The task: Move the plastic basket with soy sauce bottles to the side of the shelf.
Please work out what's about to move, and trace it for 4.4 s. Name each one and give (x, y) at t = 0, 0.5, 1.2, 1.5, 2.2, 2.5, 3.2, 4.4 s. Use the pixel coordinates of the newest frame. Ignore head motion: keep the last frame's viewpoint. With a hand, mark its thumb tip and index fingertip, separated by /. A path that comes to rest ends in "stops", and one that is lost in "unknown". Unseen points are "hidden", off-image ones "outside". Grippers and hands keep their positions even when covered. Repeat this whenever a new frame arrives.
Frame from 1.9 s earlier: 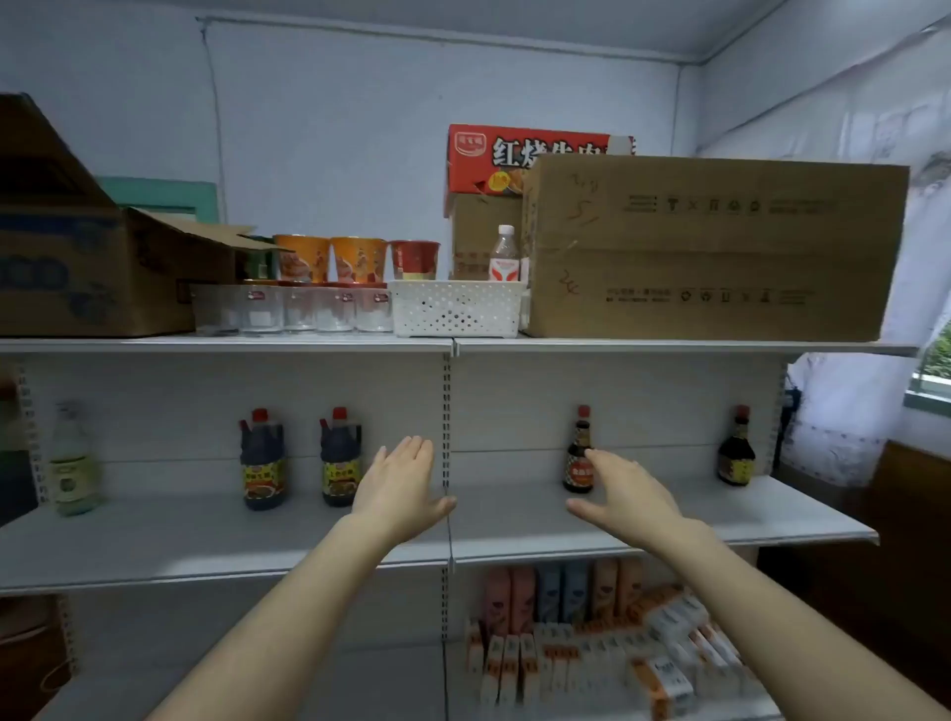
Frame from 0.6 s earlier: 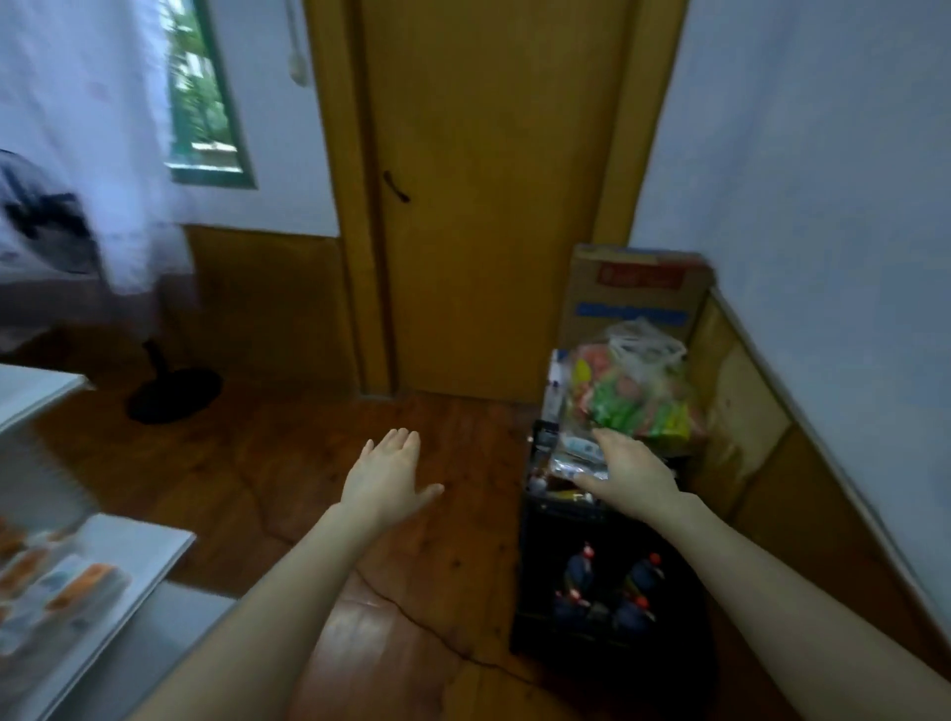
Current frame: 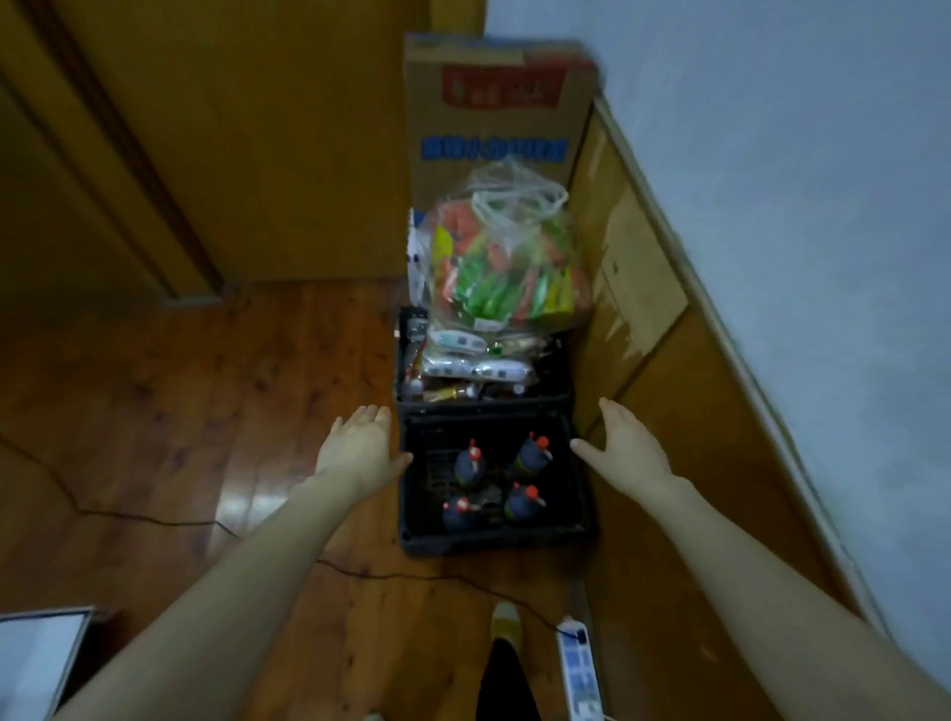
black plastic basket: (495, 483) (495, 483) (489, 483) (490, 483) (455, 477) (413, 457) (170, 702) hidden
large soy sauce jug with sticker on red cap: (458, 514) (458, 514) (458, 514) (458, 514) (423, 526) (377, 527) outside hidden
large soy sauce jug with red cap: (522, 504) (522, 504) (522, 504) (522, 504) (510, 498) (492, 465) (311, 571) hidden
large soy sauce jug with sticker on red cap: (470, 465) (470, 465) (470, 465) (470, 465) (435, 457) (383, 431) outside hidden
large soy sauce jug with red cap: (532, 456) (532, 456) (532, 456) (532, 456) (515, 434) (488, 382) (191, 486) hidden
left hand: (411, 449)/(384, 401) (432, 465)/(409, 451) (414, 477)/(402, 457) (408, 479)/(401, 460) (343, 475)/(324, 461) (238, 487)/(211, 469) outside unknown
right hand: (570, 437)/(604, 392) (561, 444)/(586, 421) (562, 473)/(580, 461) (568, 471)/(572, 467) (568, 449)/(566, 443) (557, 382)/(554, 373) (289, 381)/(276, 374) unknown

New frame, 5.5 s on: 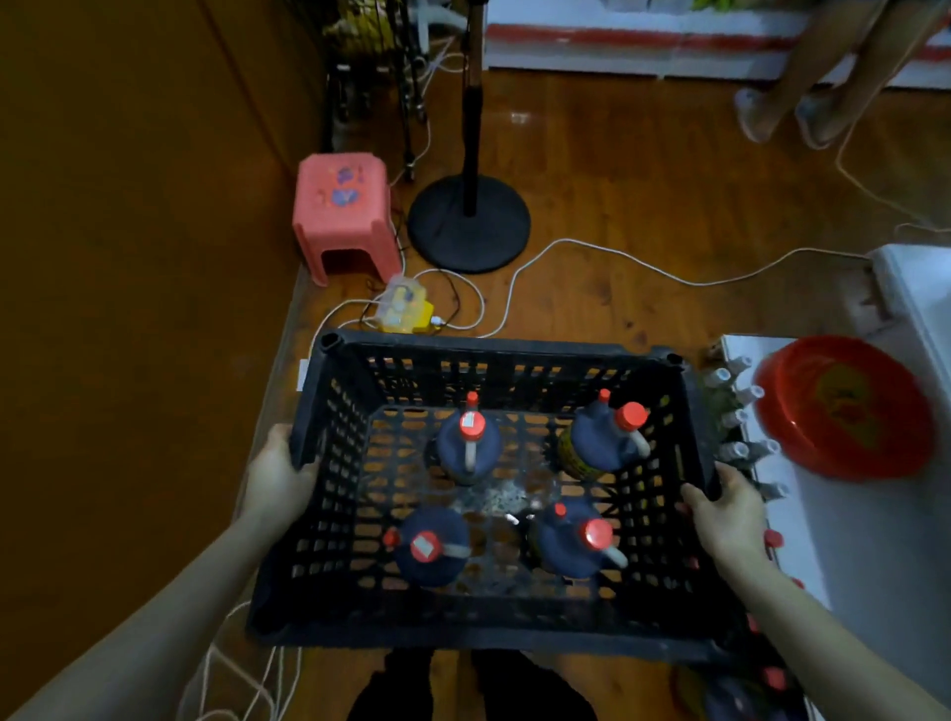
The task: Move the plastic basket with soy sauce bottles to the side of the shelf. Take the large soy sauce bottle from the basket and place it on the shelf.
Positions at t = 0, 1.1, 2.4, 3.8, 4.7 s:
black plastic basket: (498, 498) (479, 429) (477, 403) stops
large soy sauce jug with sticker on red cap: (431, 546) (441, 456) (448, 420) (535, 298) hidden
large soy sauce jug with red cap: (574, 538) (517, 454) (522, 418) (668, 331) hidden
large soy sauce jug with sticker on red cap: (468, 444) (460, 410) (463, 382) (463, 382) hidden
large soy sauce jug with red cap: (602, 440) (539, 403) (535, 378) hidden hidden
left hand: (316, 457)/(302, 434) (375, 393)/(370, 385) (451, 424)/(448, 404) (553, 266)/(544, 237) unknown
right hand: (686, 484)/(695, 465) (587, 412)/(589, 410) (521, 413)/(534, 407) (684, 318)/(703, 296) unknown

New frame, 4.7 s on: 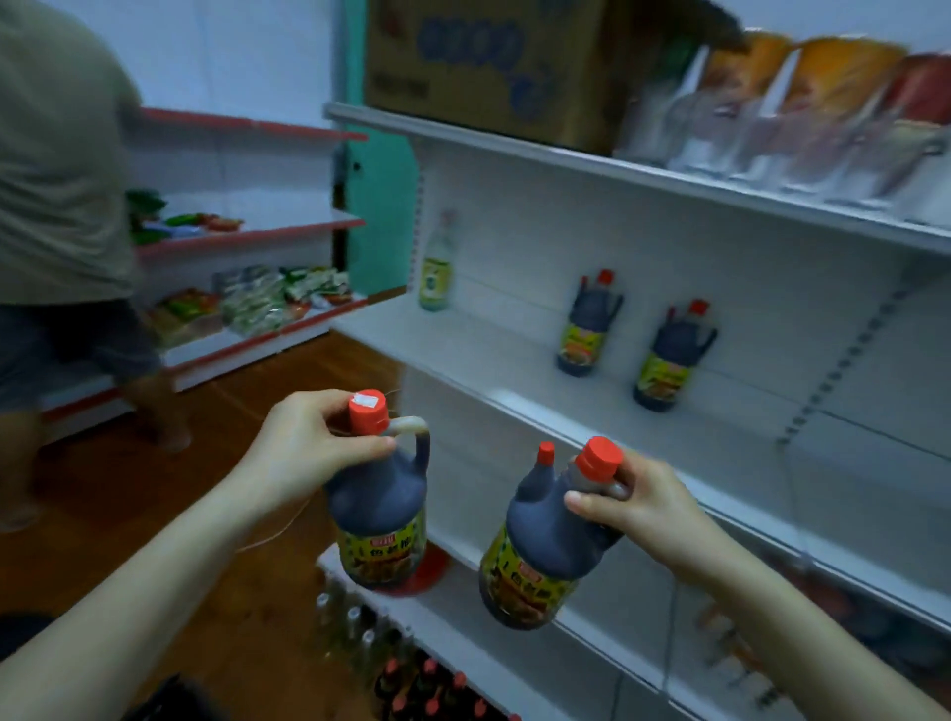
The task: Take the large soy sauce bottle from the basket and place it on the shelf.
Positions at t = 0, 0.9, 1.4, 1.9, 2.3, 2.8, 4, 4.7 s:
large soy sauce jug with sticker on red cap: (379, 502) (677, 372) (675, 373) (672, 379) (674, 374) (678, 368) stops
large soy sauce jug with red cap: (550, 543) (768, 404) (752, 408) (746, 410) (744, 409) (731, 382) (727, 373) (728, 373)
left hand: (399, 442)/(390, 423) (687, 344)/(676, 337) (689, 352)/(672, 349) (676, 380)/(641, 339) (680, 411)/(642, 361) (676, 407)/(660, 353) stops
right hand: (562, 498)/(575, 485) (766, 375)/(780, 371) (753, 383)/(759, 384) (754, 412)/(784, 393) (712, 448)/(749, 424) (713, 413)/(737, 394) (712, 412)/(731, 404) (699, 454)/(719, 450)

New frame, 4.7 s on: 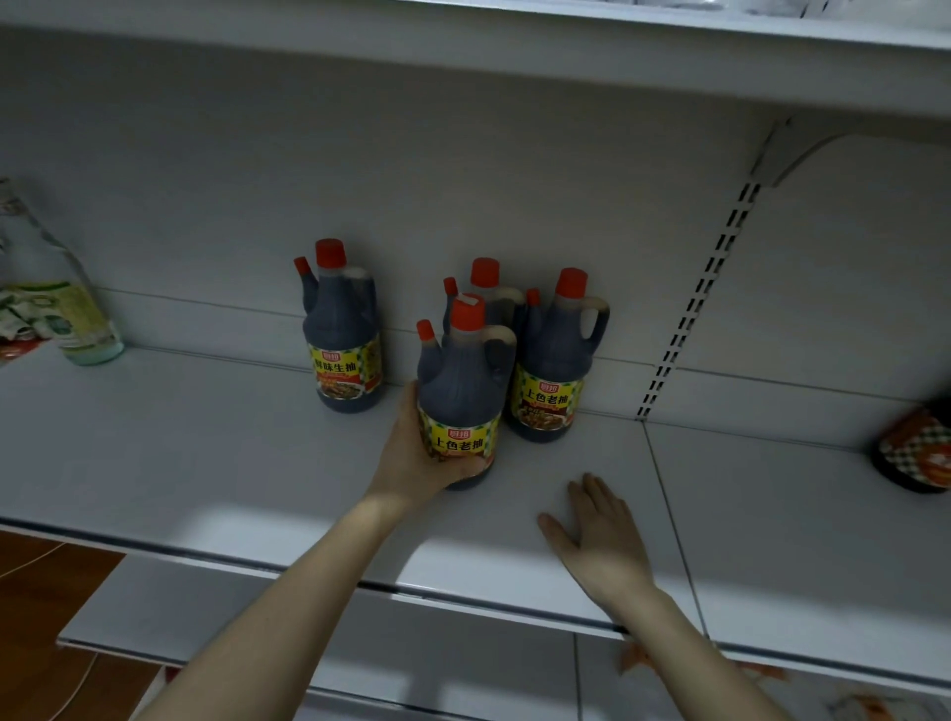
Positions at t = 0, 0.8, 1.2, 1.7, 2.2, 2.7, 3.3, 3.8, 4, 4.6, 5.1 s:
left hand: (482, 457)/(437, 380) (461, 475)/(412, 427) (225, 720)/(180, 626) outside outside outside outside outside outside unknown
right hand: (540, 507)/(568, 472) (541, 512)/(568, 476) (395, 567)/(436, 527) outside outside outside outside outside outside outside unknown

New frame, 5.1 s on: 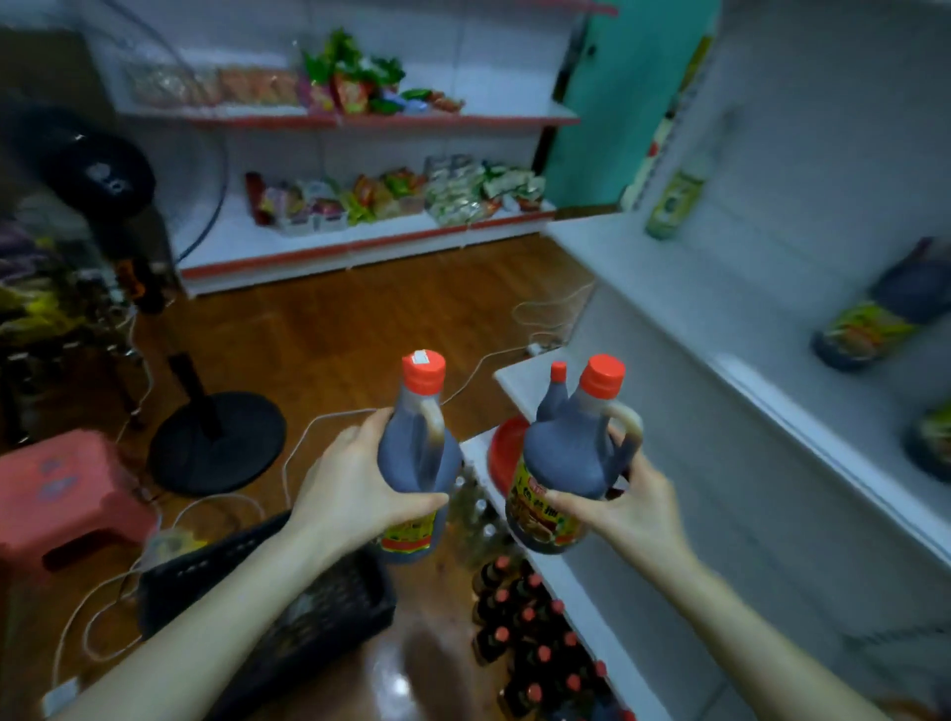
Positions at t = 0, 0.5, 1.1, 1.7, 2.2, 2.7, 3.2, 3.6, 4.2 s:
large soy sauce jug with sticker on red cap: (416, 464) (788, 460) outside outside outside outside outside outside outside
large soy sauce jug with red cap: (569, 461) outside outside outside outside outside outside outside outside
left hand: (452, 498)/(411, 406) (827, 499)/(791, 389) outside outside outside outside outside outside outside
right hand: (543, 495)/(584, 425) outside outside outside outside outside outside outside outside

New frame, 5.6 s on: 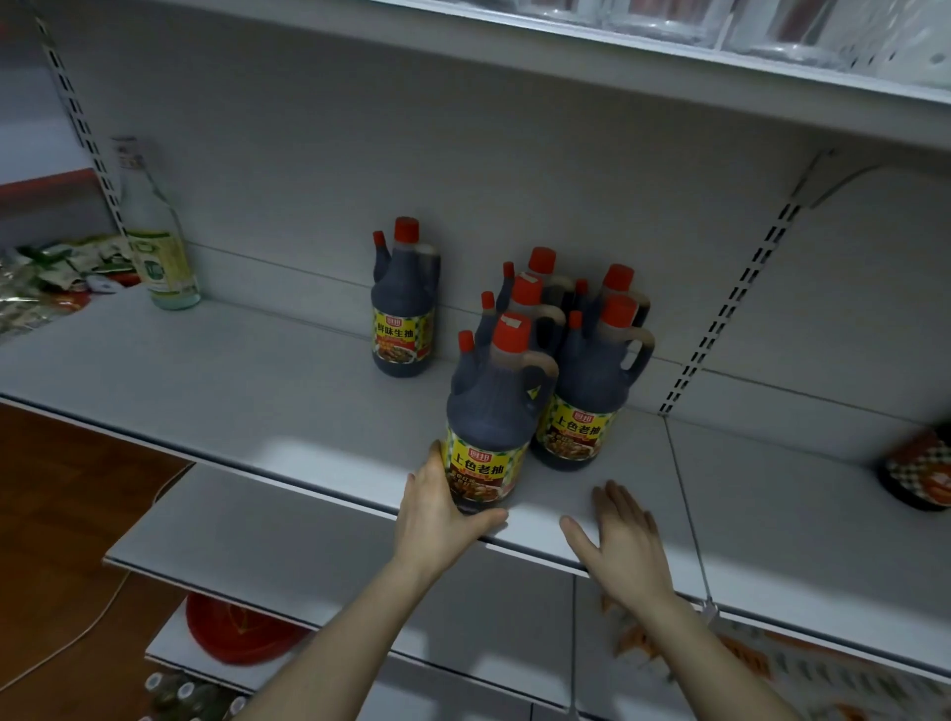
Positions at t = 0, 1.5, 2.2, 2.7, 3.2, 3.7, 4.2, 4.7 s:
left hand: (512, 512)/(462, 457) (462, 608)/(391, 540) outside outside outside outside outside outside
right hand: (560, 514)/(596, 498) (552, 542)/(569, 515) outside outside outside outside outside outside

